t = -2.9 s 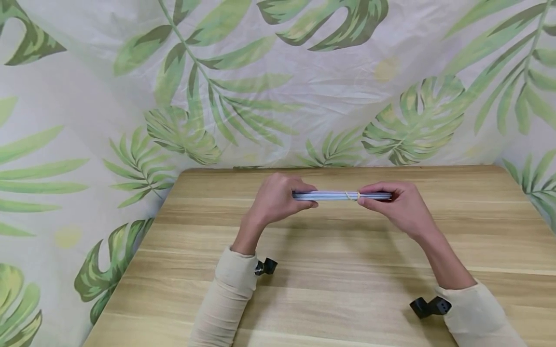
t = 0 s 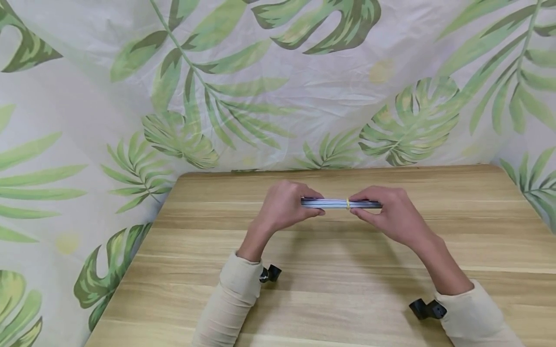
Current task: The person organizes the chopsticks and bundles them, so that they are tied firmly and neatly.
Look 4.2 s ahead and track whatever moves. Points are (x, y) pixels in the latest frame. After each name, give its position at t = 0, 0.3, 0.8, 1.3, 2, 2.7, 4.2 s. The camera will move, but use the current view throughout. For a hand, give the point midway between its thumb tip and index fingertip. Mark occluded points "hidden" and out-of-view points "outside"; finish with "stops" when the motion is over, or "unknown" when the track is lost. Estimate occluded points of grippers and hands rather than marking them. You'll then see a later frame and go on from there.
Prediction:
yellow rubber band: (347, 203) (349, 208) (347, 205) (346, 209) (343, 207) (342, 208) (336, 207)
right hand: (340, 207) (334, 209) (339, 209) (334, 209) (335, 210) (331, 209) (355, 210)

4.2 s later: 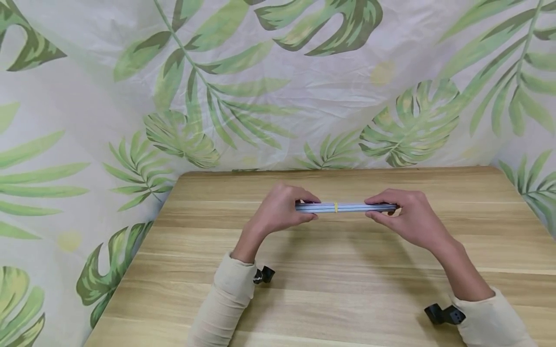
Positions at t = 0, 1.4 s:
bundle of light blue chopsticks: (341, 207) (334, 223)
yellow rubber band: (336, 207) (332, 223)
left hand: (308, 211) (291, 221)
right hand: (355, 210) (352, 226)

